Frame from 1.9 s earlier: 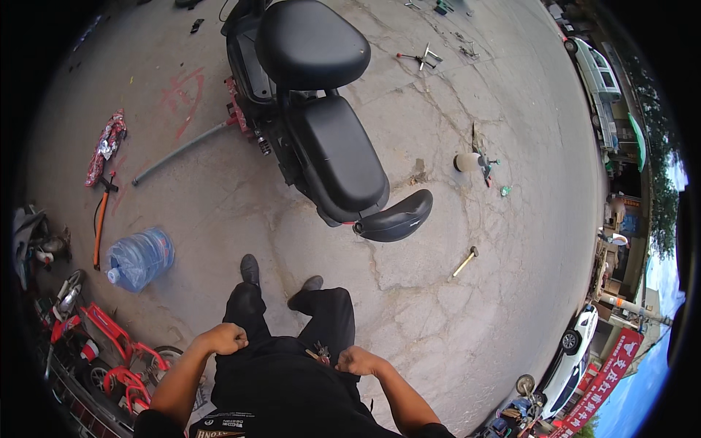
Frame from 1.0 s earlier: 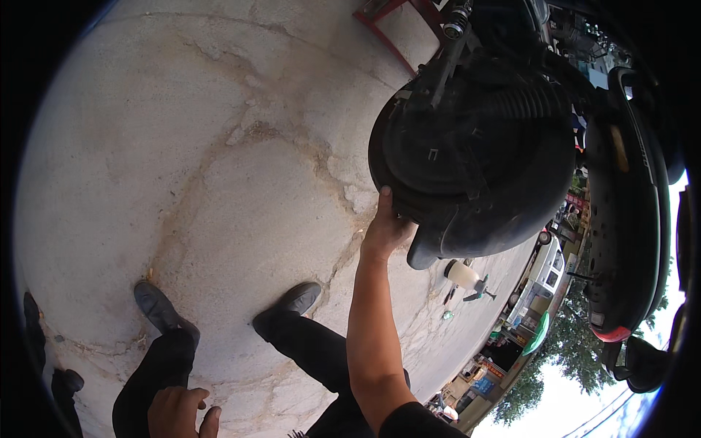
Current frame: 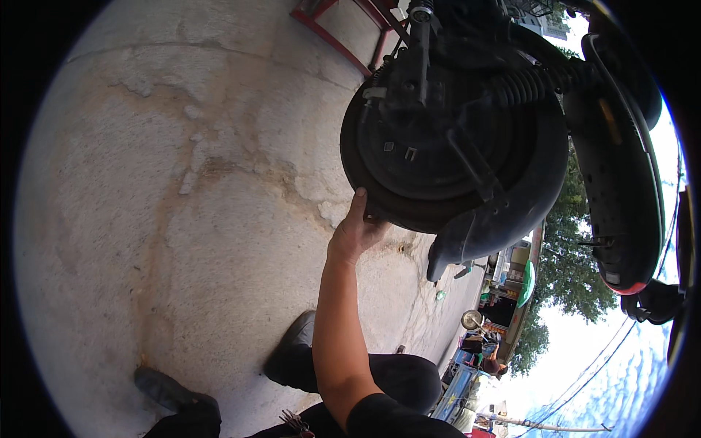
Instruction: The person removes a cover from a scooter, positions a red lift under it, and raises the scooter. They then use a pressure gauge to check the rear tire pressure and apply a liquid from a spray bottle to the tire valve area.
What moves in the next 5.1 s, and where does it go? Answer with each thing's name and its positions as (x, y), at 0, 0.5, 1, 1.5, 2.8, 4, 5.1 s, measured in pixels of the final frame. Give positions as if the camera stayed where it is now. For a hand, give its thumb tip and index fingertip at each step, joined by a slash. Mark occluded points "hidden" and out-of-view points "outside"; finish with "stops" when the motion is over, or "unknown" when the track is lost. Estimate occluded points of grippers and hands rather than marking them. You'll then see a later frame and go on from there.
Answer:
black scooter rear wheel: (427, 142) (430, 147) (424, 146) (409, 150) (417, 139) (402, 150) (402, 150)
left hand: outside outside outside outside (370, 206)/(361, 176) (458, 320)/(431, 338) (554, 127)/(552, 123)
right hand: (360, 188)/(384, 184) (361, 188)/(382, 184) (361, 190)/(382, 186) (334, 190)/(353, 183) (310, 335)/(307, 330) (457, 339)/(442, 328) (504, 204)/(497, 209)

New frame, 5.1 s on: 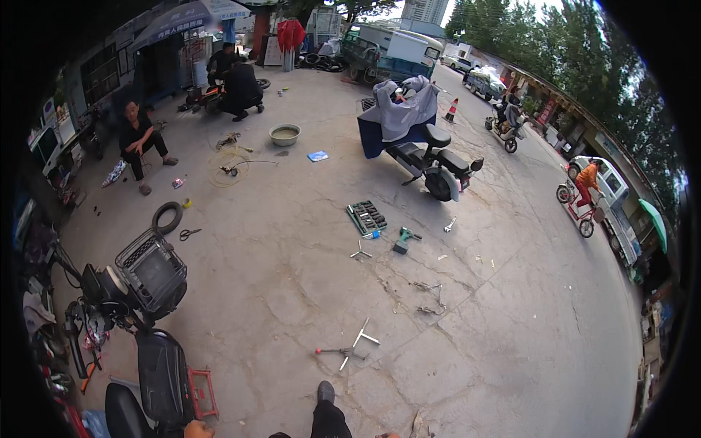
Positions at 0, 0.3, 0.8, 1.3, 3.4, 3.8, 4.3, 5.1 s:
tire inflator gun with pressure gauge and hose: (231, 171) (231, 171) (231, 171) (231, 171) (239, 239) (250, 300) (234, 409) outside
left hand: (211, 435)/(206, 435) (207, 396)/(208, 398) (180, 258)/(181, 262) (202, 266)/(204, 265) (240, 196)/(237, 207) (229, 238)/(228, 253) (221, 386)/(206, 408) outside
right hand: (371, 436)/(377, 437) (360, 346)/(366, 349) (274, 229)/(280, 232) (258, 171)/(262, 173) (222, 160)/(224, 166) (207, 263)/(211, 257) (211, 423)/(217, 429) outside

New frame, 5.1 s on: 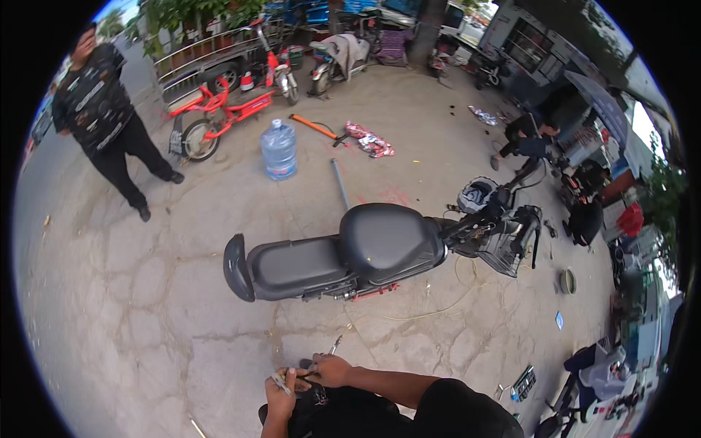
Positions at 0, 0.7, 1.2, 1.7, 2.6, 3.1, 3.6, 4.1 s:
tire inflator gun with pressure gauge and hose: (310, 368) (312, 361) (323, 370) (320, 357) stops
left hand: (293, 367)/(301, 372) (187, 330)/(187, 321) (272, 321)/(272, 308) (258, 315)/(258, 309) (264, 290)/(266, 288) (260, 291)/(262, 286) (255, 298)/(256, 294) (249, 303)/(251, 297)
right hand: (311, 378)/(308, 371) (297, 360)/(301, 365) (292, 331)/(294, 333) (283, 291)/(280, 294) (280, 286)/(278, 286) (282, 295)/(280, 296) (267, 301)/(267, 298) (277, 289)/(276, 289)

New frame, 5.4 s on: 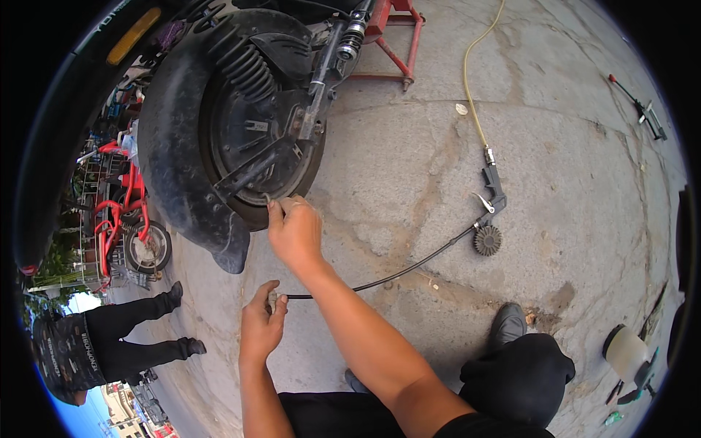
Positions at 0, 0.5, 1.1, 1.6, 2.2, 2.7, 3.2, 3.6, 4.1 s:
orange valve cap: hidden (271, 211) (270, 210) (304, 219) (434, 203) (512, 197) stops
left hand: (283, 298)/(277, 285) (284, 299)/(277, 286) (285, 298)/(280, 286) (300, 294)/(289, 275) (305, 246)/(300, 224) (279, 233)/(284, 225) (283, 232)/(295, 233) (286, 224)/(301, 223) (279, 217)/(295, 214)
right hand: (278, 202)/(280, 209) (285, 216)/(280, 207) (281, 214)/(278, 206) (306, 215)/(315, 217) (496, 166)/(500, 172) (296, 234)/(293, 222) (288, 224)/(282, 215) (292, 214)/(284, 203) (293, 211)/(283, 196)

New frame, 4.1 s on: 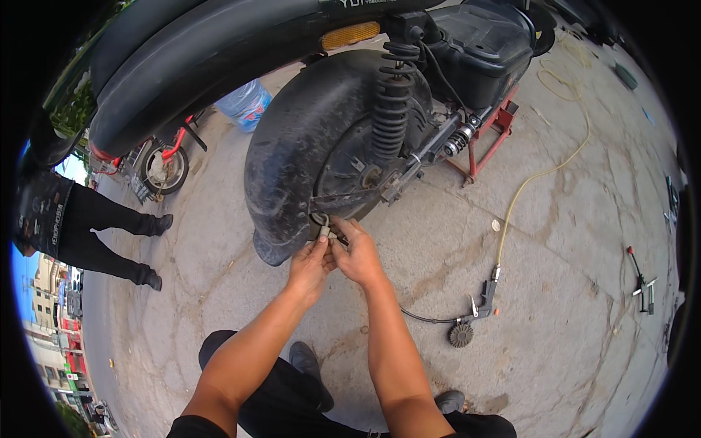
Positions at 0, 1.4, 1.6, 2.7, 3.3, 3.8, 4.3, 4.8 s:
tire inflator gun with pressure gauge and hose: (479, 313) (480, 309) (481, 310) (479, 314) (442, 350) (439, 342) stops
right hand: (338, 238)/(335, 221) (327, 250)/(340, 226) (328, 250)/(339, 233) (483, 298)/(482, 293) (453, 342)/(447, 332) (457, 339)/(455, 331) stops

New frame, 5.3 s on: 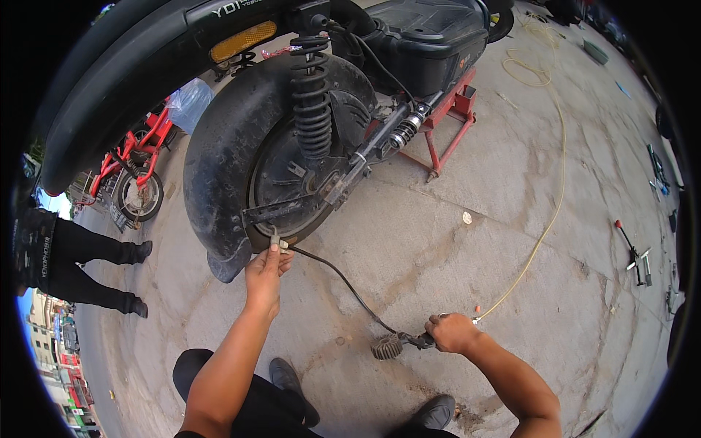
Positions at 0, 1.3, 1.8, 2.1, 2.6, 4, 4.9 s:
tire inflator gun with pressure gauge and hose: (414, 341) (457, 280) (461, 279) (462, 278) (464, 277) (467, 270) (469, 267)
right hand: (437, 336)/(435, 330) (468, 300)/(463, 306) (468, 291)/(468, 305) (470, 290)/(469, 302) (470, 291)/(468, 300) (479, 298)/(470, 291) (483, 298)/(471, 289)

